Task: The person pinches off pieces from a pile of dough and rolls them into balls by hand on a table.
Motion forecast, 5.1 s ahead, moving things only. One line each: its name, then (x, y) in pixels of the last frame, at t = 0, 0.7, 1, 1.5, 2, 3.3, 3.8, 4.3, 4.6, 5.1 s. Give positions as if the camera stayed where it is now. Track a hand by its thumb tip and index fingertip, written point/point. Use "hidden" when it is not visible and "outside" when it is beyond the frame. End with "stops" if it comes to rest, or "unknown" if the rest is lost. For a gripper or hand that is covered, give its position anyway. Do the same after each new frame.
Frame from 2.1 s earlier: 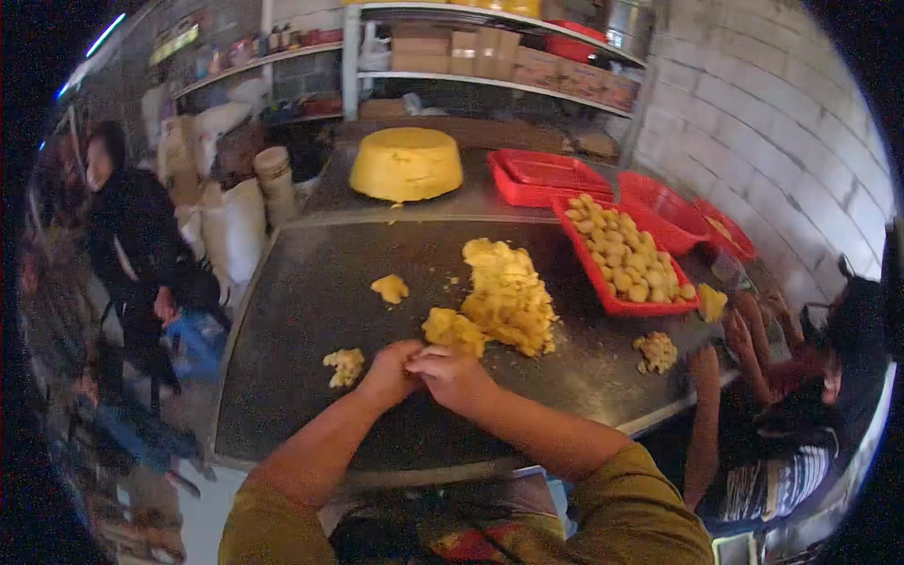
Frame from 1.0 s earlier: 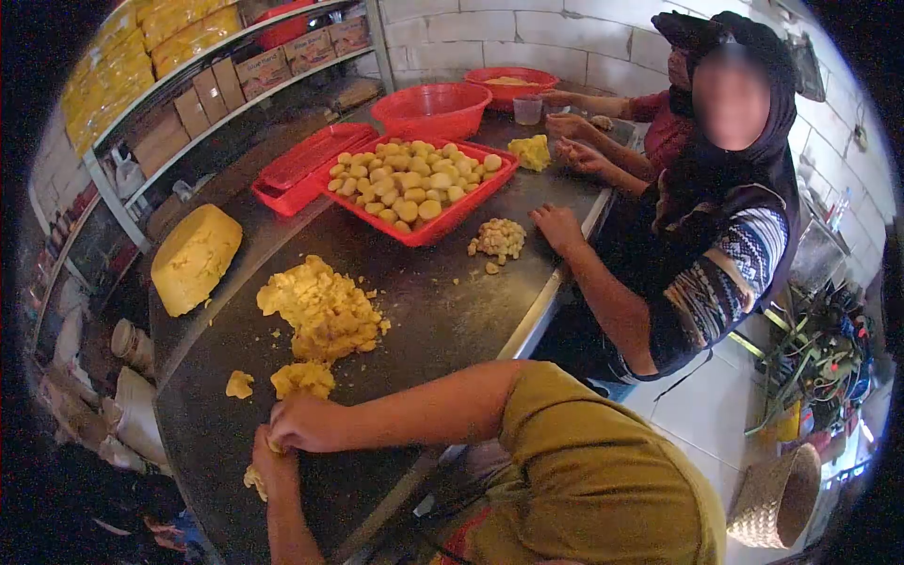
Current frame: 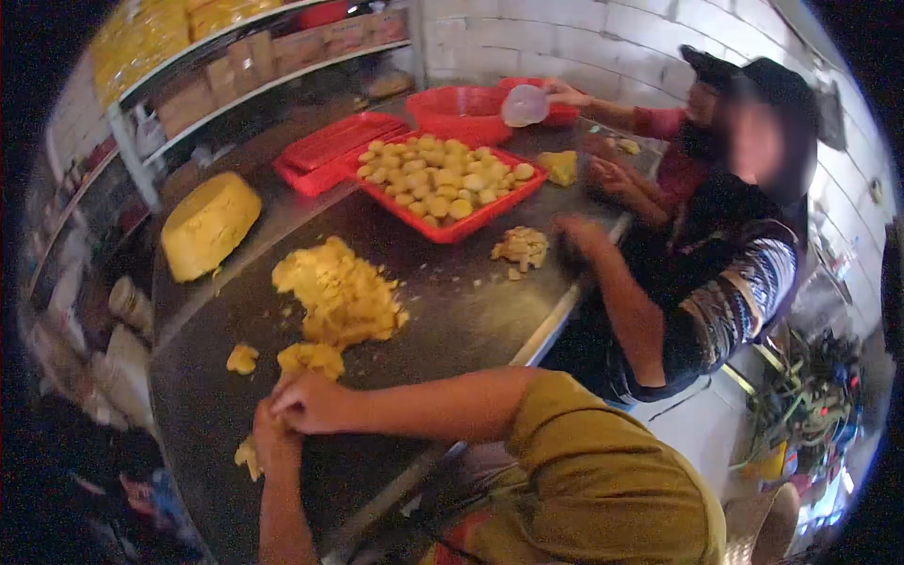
left hand: (290, 410)/(285, 402) (286, 420)/(268, 404) (294, 420)/(275, 410) (291, 420)/(276, 402) (298, 426)/(288, 412) (292, 419)/(284, 411) (299, 410)/(285, 399) (304, 421)/(292, 404) (312, 420)/(297, 404) (306, 405)/(296, 404)
right hand: (291, 416)/(276, 413) (279, 420)/(264, 410) (278, 418)/(260, 414) (288, 424)/(282, 420) (289, 428)/(283, 426) (278, 443)/(273, 423) (279, 429)/(279, 417) (293, 415)/(288, 404) (287, 425)/(282, 408) (282, 442)/(276, 424)

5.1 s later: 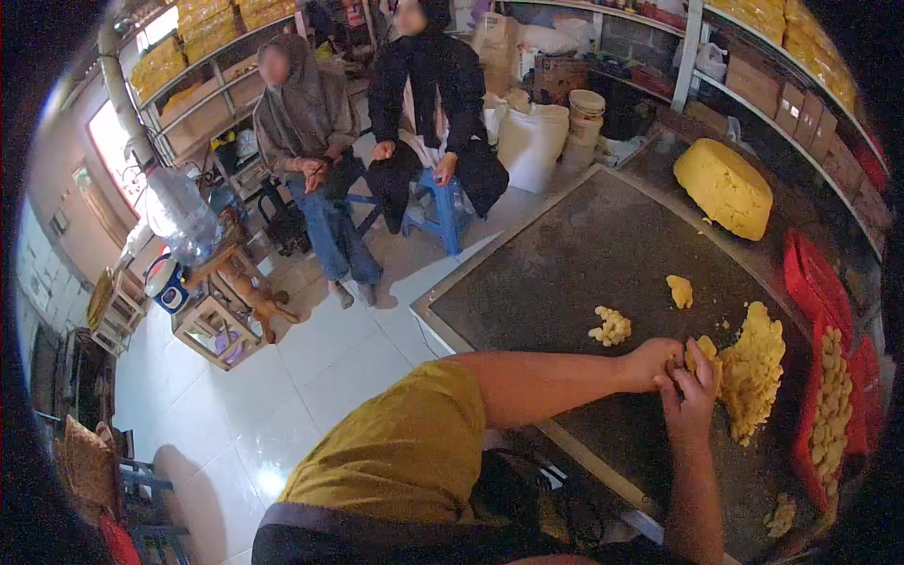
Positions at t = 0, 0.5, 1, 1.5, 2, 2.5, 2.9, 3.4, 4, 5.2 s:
yellow dough ball: hidden (669, 375) (669, 363) (689, 360) hidden hidden hidden (706, 395) (703, 387) (709, 371)
left hand: (675, 381)/(673, 370) (697, 335)/(703, 342) (685, 313)/(688, 338) (697, 351)/(698, 354) (675, 411)/(690, 376) (680, 332)/(681, 306) (677, 333)/(680, 313) (681, 336)/(687, 316) (499, 545)/(531, 534) (390, 538)/(407, 530)
right hand: (664, 378)/(676, 367) (679, 373)/(681, 359) (672, 374)/(676, 359) (697, 373)/(706, 356) (711, 368)/(725, 350) (671, 393)/(680, 381) (669, 394)/(665, 374) (731, 362)/(703, 381) (717, 366)/(701, 368) (721, 353)/(706, 357)

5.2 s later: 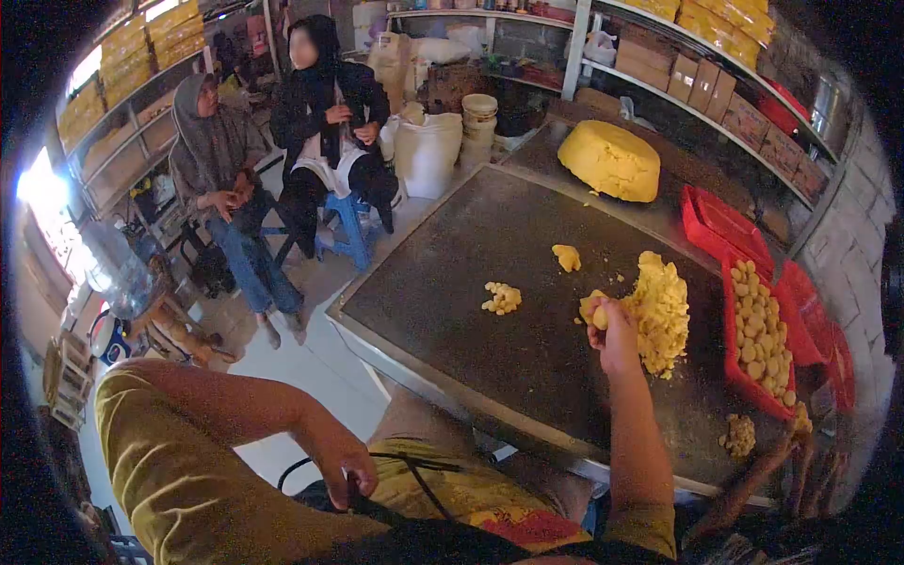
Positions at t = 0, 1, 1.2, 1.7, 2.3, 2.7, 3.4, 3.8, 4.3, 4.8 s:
yellow dough ball: (602, 316) hidden hidden hidden hidden hidden (601, 332) (703, 325) hidden hidden
left hand: (345, 507)/(360, 502) (418, 556)/(457, 561) (381, 534)/(415, 521) (375, 492)/(384, 486) (598, 332)/(602, 321) (572, 286)/(576, 272) (572, 289)/(575, 280) (570, 292)/(573, 284) (562, 281)/(563, 269) (530, 293)/(512, 280)
right hand: (608, 298)/(595, 305) (668, 319)/(661, 321) (703, 369)/(693, 370) (691, 375)/(678, 378) (630, 294)/(622, 311) (561, 359)/(568, 340) (594, 330)/(592, 319) (699, 325)/(700, 314) (777, 369)/(779, 374) (590, 337)/(607, 308)

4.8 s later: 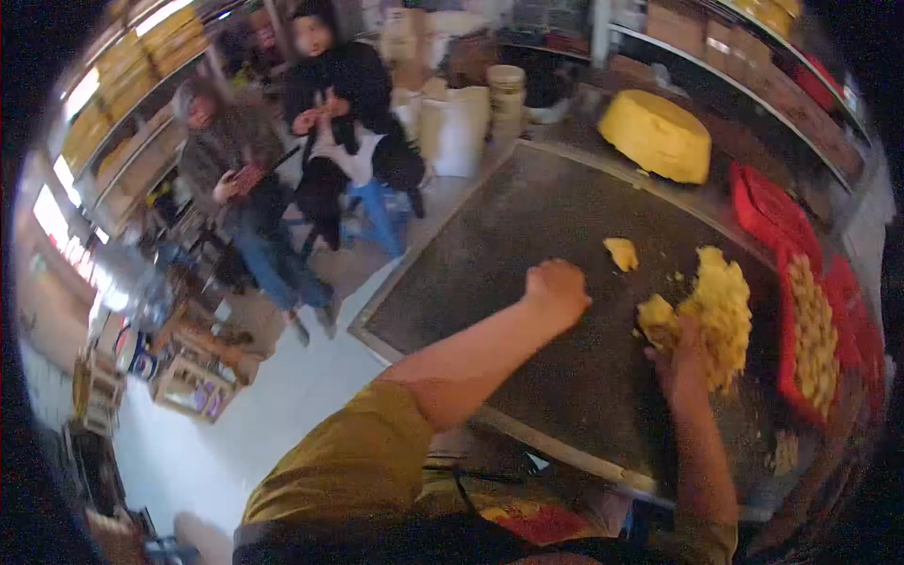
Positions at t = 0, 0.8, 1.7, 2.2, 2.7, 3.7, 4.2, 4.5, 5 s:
left hand: (585, 300)/(564, 284) (575, 299)/(567, 286) (576, 300)/(576, 290) (580, 299)/(587, 286) (606, 302)/(616, 287) (616, 283)/(612, 271) (618, 279)/(613, 268) (615, 275)/(611, 262) (614, 265)/(607, 255)
right hand: (650, 350)/(669, 316) (674, 341)/(681, 325) (698, 332)/(700, 332) (707, 326)/(700, 321) (684, 336)/(688, 323) (679, 344)/(693, 331) (652, 340)/(649, 330) (621, 351)/(617, 344) (578, 404)/(569, 385)

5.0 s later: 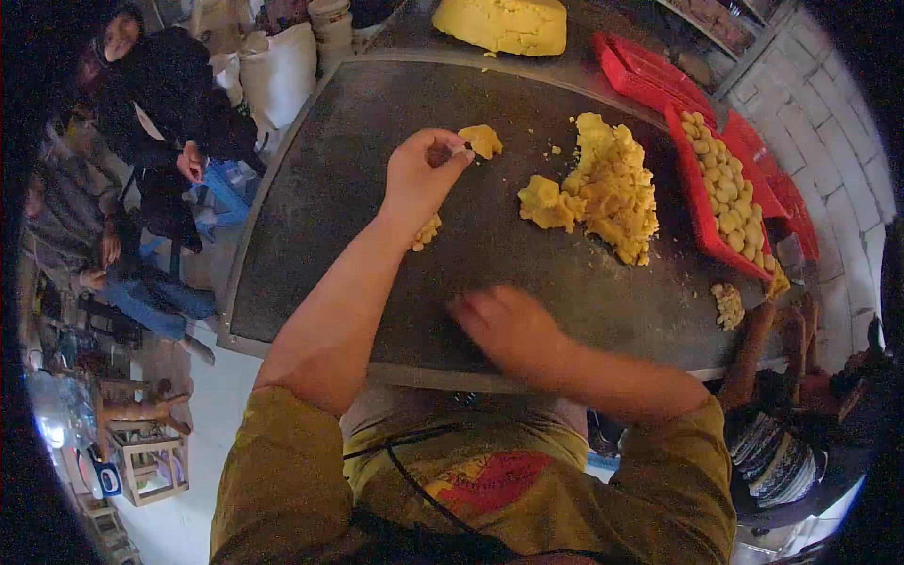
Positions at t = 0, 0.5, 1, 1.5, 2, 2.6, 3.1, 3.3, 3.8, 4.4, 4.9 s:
small lump of yellow dough: hidden hidden hidden (539, 260) (539, 260) (539, 260) (523, 256) (535, 238) hidden hidden (619, 207)
small pale dough piece: (466, 147) (469, 147) (469, 149) (475, 163) (479, 164) (478, 166) (476, 168) (476, 168) (478, 167) (477, 162) hidden
left hand: (468, 157)/(457, 148) (470, 161)/(460, 152) (470, 163)/(463, 154) (480, 171)/(470, 163) (482, 175)/(469, 168) (483, 176)/(472, 164) (484, 176)/(474, 167) (484, 176)/(475, 164) (486, 175)/(478, 165) (482, 171)/(478, 157) (488, 172)/(486, 163)
right hand: (479, 329)/(460, 310) (545, 274)/(531, 262) (540, 257)/(530, 239) (586, 209)/(579, 192) (588, 203)/(579, 185) (554, 220)/(555, 213) (536, 276)/(529, 249) (540, 242)/(531, 224) (630, 178)/(610, 219) (582, 260)/(572, 247) (636, 177)/(614, 177)

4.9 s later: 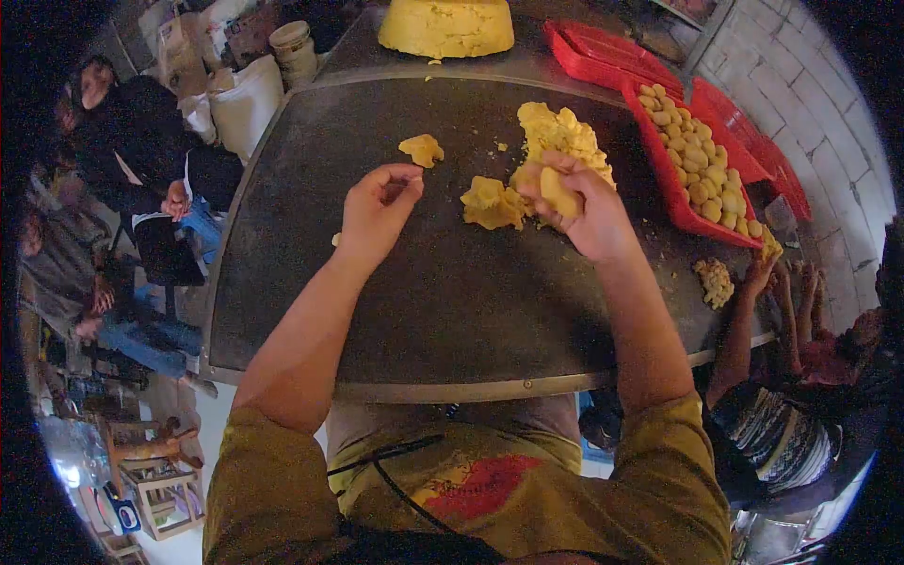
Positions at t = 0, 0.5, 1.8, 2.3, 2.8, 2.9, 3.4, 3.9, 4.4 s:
small lump of yellow dough: (559, 194) hidden hidden (556, 204) (494, 257) (479, 269) (492, 256) (505, 243) (478, 234)
small pale dough piece: hidden hidden (442, 308) (442, 308) (442, 308) (442, 308) (456, 279) (471, 249) (472, 245)
left hand: (418, 183)/(417, 173) (419, 185)/(418, 175) (489, 243)/(467, 217) (496, 253)/(488, 207) (473, 229)/(462, 189) (453, 209)/(441, 181) (463, 221)/(453, 209) (483, 257)/(480, 245) (474, 248)/(474, 229)
right hand: (570, 159)/(549, 164) (559, 218)/(563, 225) (588, 162)/(566, 201) (557, 181)/(532, 174) (510, 208)/(517, 245) (450, 288)/(470, 271) (453, 310)/(449, 295) (480, 236)/(485, 230) (469, 263)/(475, 236)

